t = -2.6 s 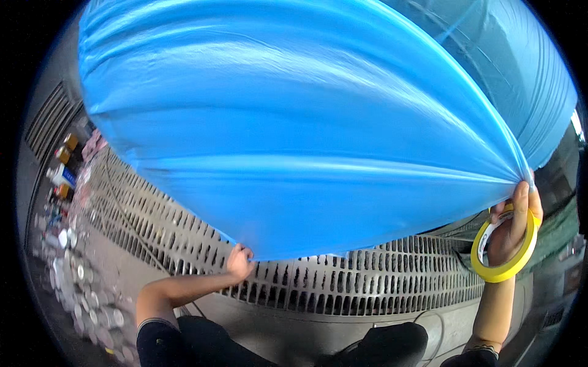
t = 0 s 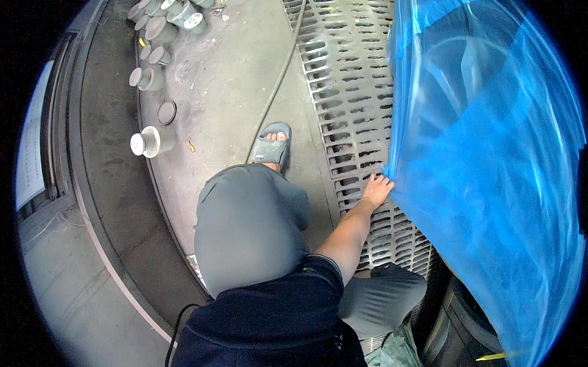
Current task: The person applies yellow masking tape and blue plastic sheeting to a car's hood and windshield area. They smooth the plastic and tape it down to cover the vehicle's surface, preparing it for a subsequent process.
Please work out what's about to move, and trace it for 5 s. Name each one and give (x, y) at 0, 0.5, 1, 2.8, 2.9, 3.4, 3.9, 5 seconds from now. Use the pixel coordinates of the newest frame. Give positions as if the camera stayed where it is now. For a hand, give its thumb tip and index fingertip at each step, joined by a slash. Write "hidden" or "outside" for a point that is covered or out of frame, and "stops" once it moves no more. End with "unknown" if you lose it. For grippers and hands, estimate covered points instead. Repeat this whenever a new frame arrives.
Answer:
blue plastic sheet: (487, 170) (494, 167) (507, 194) (506, 229) (504, 228) (500, 225) (505, 232) (562, 159)
left hand: (385, 189)/(390, 186) (388, 197)/(390, 194) (386, 221)/(387, 216) (381, 235)/(383, 231) (381, 238)/(385, 233) (378, 235)/(380, 232) (389, 235)/(387, 231) (437, 308)/(441, 294)

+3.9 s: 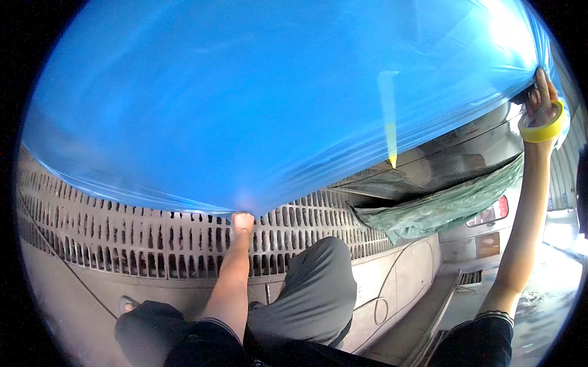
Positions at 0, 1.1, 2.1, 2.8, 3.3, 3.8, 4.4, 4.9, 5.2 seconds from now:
blue plastic sheet: (266, 96) (192, 2) hidden hidden hidden outside (194, 43) stops
yellow masking tape roll: (542, 122) (517, 118) (504, 135) (509, 129) (509, 127) (501, 136) hidden hidden hidden
left hand: (248, 222)/(245, 222) (308, 209)/(297, 197) unknown
right hand: (536, 82)/(535, 66) (521, 79)/(520, 83) (506, 96)/(504, 102) (511, 83)/(512, 94) (510, 80)/(512, 88) (504, 99)/(511, 106) unknown

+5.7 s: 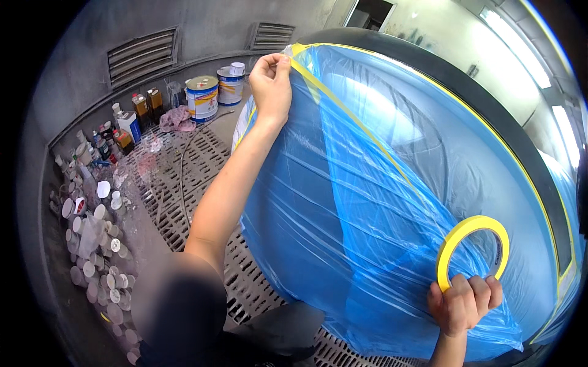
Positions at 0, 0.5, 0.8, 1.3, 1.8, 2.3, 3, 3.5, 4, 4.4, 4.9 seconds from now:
yellow masking tape roll: (473, 257) (475, 243) (478, 239) (512, 295) (524, 332) (519, 323) (525, 359) (526, 348) (525, 358) hidden outside
left hand: (288, 57)/(288, 58) (307, 90)/(309, 57) (367, 165)/(358, 94) (418, 238)/(440, 170) (417, 229)/(441, 170) (486, 315)/(517, 283) (496, 319)/(526, 300) (498, 347)/(528, 323) (498, 354)/(528, 332) outside/(524, 344) outside/(473, 363)
right hand: (433, 283)/(449, 289) (446, 256)/(449, 266) (446, 250)/(452, 256) (495, 317)/(504, 311) (514, 339)/(518, 324) (510, 330)/(515, 323) (521, 361)/(525, 352) (522, 351)/(528, 339) (517, 357)/(527, 347) unknown

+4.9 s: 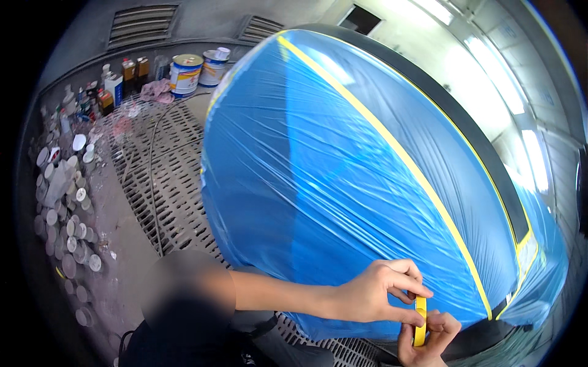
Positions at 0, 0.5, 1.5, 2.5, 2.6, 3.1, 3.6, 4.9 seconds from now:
yellow masking tape roll: (420, 320) (352, 201) (487, 314) (496, 338) (493, 334) (491, 335) (529, 293) (247, 84)
left hand: (416, 321)/(430, 294) (331, 183)/(332, 171) (268, 40)/(264, 27) (436, 319)/(474, 285) (438, 321)/(476, 289) (453, 335)/(489, 313) (470, 337)/(478, 325) (233, 93)/(237, 101)
right hand: (390, 337)/(419, 331) (325, 249)/(363, 227) (478, 316)/(481, 325) (485, 336)/(487, 343) (484, 332)/(484, 340) (485, 328)/(487, 328) (491, 293)/(505, 287) (238, 95)/(233, 74)

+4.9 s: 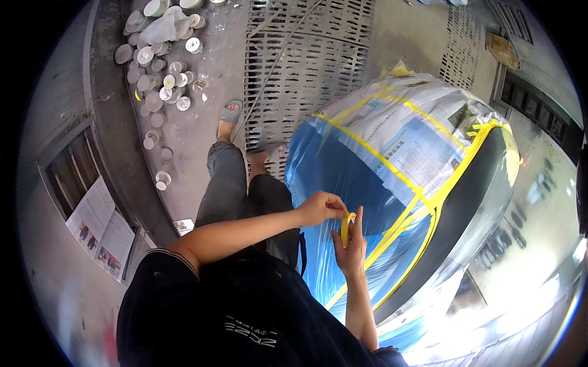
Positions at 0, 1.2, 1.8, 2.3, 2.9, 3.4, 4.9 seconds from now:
yellow masking tape roll: (348, 230) (375, 162) (380, 158) (381, 160) (433, 210) (441, 234) (390, 279)
left hand: (346, 213)/(345, 212) (316, 123)/(314, 126) (316, 117)/(310, 120) (344, 143)/(344, 128) (356, 180)/(358, 146) (366, 194)/(370, 154) (397, 234)/(432, 219)
right hand: (335, 234)/(358, 208) (368, 176)/(380, 174) (377, 170)/(386, 161) (374, 163)/(384, 160) (435, 213)/(446, 208) (436, 237)/(444, 235) (404, 268)/(398, 266)

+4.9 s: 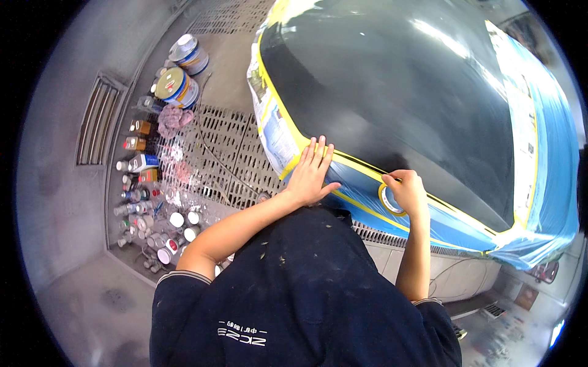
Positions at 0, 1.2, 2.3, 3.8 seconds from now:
yellow masking tape roll: (394, 197) (437, 257) (358, 174) (363, 201)
left hand: (337, 183)/(329, 143) (355, 209)/(374, 191) (288, 146)/(288, 148) (337, 195)/(353, 169)
right hand: (385, 179)/(389, 180) (460, 299)/(427, 261) (356, 166)/(357, 159) (358, 186)/(361, 185)

